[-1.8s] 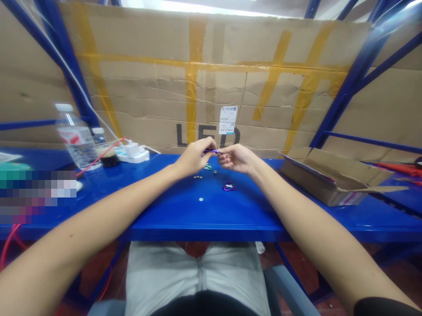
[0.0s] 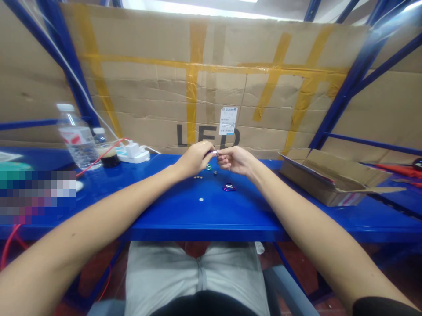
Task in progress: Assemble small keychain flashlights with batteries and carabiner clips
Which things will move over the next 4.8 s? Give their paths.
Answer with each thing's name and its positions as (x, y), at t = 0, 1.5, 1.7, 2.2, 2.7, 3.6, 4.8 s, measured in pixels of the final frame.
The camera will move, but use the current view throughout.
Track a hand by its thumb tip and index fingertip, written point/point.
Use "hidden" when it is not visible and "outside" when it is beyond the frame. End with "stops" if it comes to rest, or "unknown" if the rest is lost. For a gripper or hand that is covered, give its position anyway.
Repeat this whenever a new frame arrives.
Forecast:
purple keychain flashlight: (212, 152) (207, 153) (206, 152) (206, 150) (203, 146) (204, 146) (201, 148)
purple carabiner clip: (229, 186) (228, 182) (224, 155) (216, 152) (213, 151) (212, 154) (208, 155)
left hand: (214, 153)/(215, 155) (212, 154)/(210, 155) (212, 154)/(211, 154) (214, 153)/(208, 150) (212, 151)/(206, 147) (206, 147)/(208, 148) (202, 150)/(208, 153)
right hand: (217, 154)/(220, 152) (223, 179)/(225, 176) (218, 159)/(223, 155) (213, 153)/(217, 150) (216, 152)/(213, 156) (217, 155)/(210, 156) (217, 159)/(208, 159)

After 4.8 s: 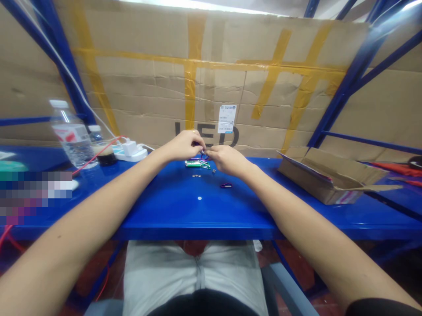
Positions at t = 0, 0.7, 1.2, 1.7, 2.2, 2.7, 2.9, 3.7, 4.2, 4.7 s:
purple carabiner clip: (206, 154) (217, 146) hidden hidden hidden hidden hidden hidden hidden hidden
left hand: (200, 149)/(206, 151) (205, 142)/(206, 137) (213, 146)/(208, 144) (187, 124)/(200, 135) (185, 123)/(204, 134) (186, 122)/(205, 134) (186, 122)/(205, 134) (186, 122)/(207, 133) (189, 123)/(207, 133) (189, 124)/(206, 135)
right hand: (215, 157)/(206, 158) (217, 146)/(212, 145) (207, 152)/(206, 150) (209, 151)/(205, 148) (208, 152)/(202, 151) stops

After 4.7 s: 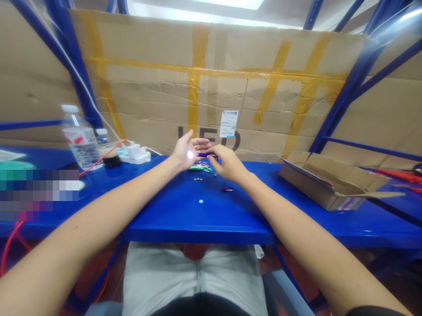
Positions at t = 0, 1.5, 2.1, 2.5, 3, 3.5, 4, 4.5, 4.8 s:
purple keychain flashlight: (204, 155) (206, 153) (207, 154) (209, 155) (205, 159) (195, 157) (195, 160) stops
purple carabiner clip: hidden hidden hidden hidden (214, 160) (205, 157) (204, 160) stops
left hand: (192, 129)/(208, 139) (193, 128)/(208, 142) (194, 130)/(208, 143) (211, 157)/(210, 156) (201, 160)/(202, 157) (192, 155)/(193, 155) (190, 161)/(192, 161) (178, 162)/(177, 158) (158, 181)/(161, 173)
right hand: (210, 157)/(204, 156) (213, 153)/(205, 152) (213, 154)/(207, 154) (213, 156)/(211, 149) (214, 160)/(214, 158) (204, 156)/(204, 157) (205, 158)/(202, 158) (207, 160)/(203, 160) (213, 159)/(209, 157)

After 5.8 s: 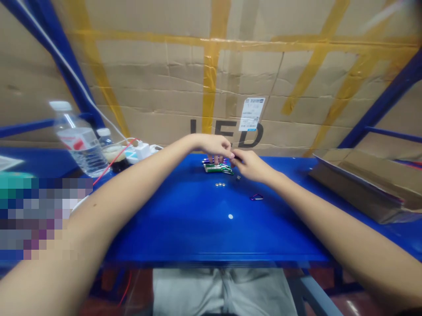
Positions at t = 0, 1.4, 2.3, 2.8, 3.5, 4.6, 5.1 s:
purple keychain flashlight: (235, 157) (240, 172) (240, 164) (240, 166) (235, 170) stops
silver button battery: (224, 185) hidden hidden hidden (232, 168) hidden hidden
left hand: (234, 160)/(228, 159) (221, 182)/(222, 185) (221, 184)/(227, 189) (223, 185)/(225, 189) (229, 166)/(232, 166) (239, 170)/(243, 169) (238, 173)/(240, 173)
right hand: (233, 159)/(229, 162) (244, 172)/(239, 173) (242, 165)/(237, 166) (244, 167)/(239, 168) (239, 172)/(233, 173) stops

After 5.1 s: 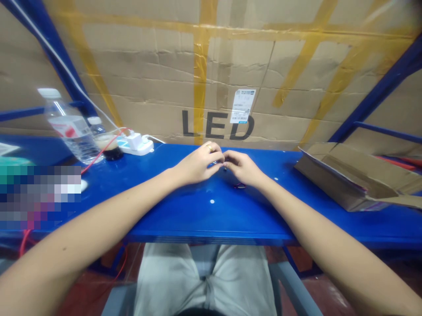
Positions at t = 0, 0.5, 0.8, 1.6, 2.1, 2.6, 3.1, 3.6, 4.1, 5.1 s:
purple keychain flashlight: (224, 162) (220, 165) (214, 180) (214, 176) (212, 179) (216, 173) (217, 170) (218, 165) (221, 164) (217, 173)
left hand: (221, 164)/(223, 163) (203, 164)/(205, 166) (203, 174)/(200, 174) (197, 174)/(196, 173) (196, 173)/(198, 173) (203, 165)/(204, 167) (211, 160)/(213, 158) (219, 160)/(219, 158) (222, 163)/(223, 161) (200, 171)/(203, 174)
right hand: (223, 163)/(220, 163) (219, 165)/(219, 163) (214, 185)/(212, 182) (212, 180)/(210, 178) (212, 183)/(210, 182) (216, 174)/(216, 175) (217, 172)/(217, 172) (218, 170)/(216, 169) (219, 167)/(217, 165) (217, 175)/(217, 174)

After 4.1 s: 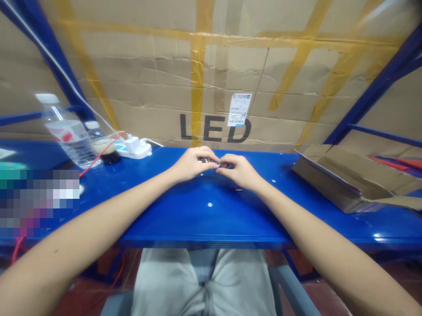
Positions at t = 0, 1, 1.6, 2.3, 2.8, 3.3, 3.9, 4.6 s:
purple keychain flashlight: (218, 167) (215, 176) (215, 173) (214, 175) (211, 171) (215, 167) (216, 165) (215, 164)
small flashlight end cap: hidden hidden hidden hidden (224, 170) (225, 160) (221, 164) (219, 163)
silver button battery: (202, 175) (201, 173) (212, 165) hidden hidden hidden hidden hidden
left hand: (219, 166)/(220, 164) (198, 174)/(201, 177) (208, 167)/(212, 166) (217, 175)/(219, 173) (214, 166)/(218, 164) (216, 173)/(221, 163) (218, 166)/(220, 161) (218, 162)/(219, 169)
right hand: (216, 170)/(215, 168) (215, 178)/(214, 177) (215, 178)/(214, 177) (214, 178)/(215, 178) (228, 168)/(225, 167) (227, 161)/(225, 161) (222, 165)/(222, 165) (220, 163)/(221, 166)

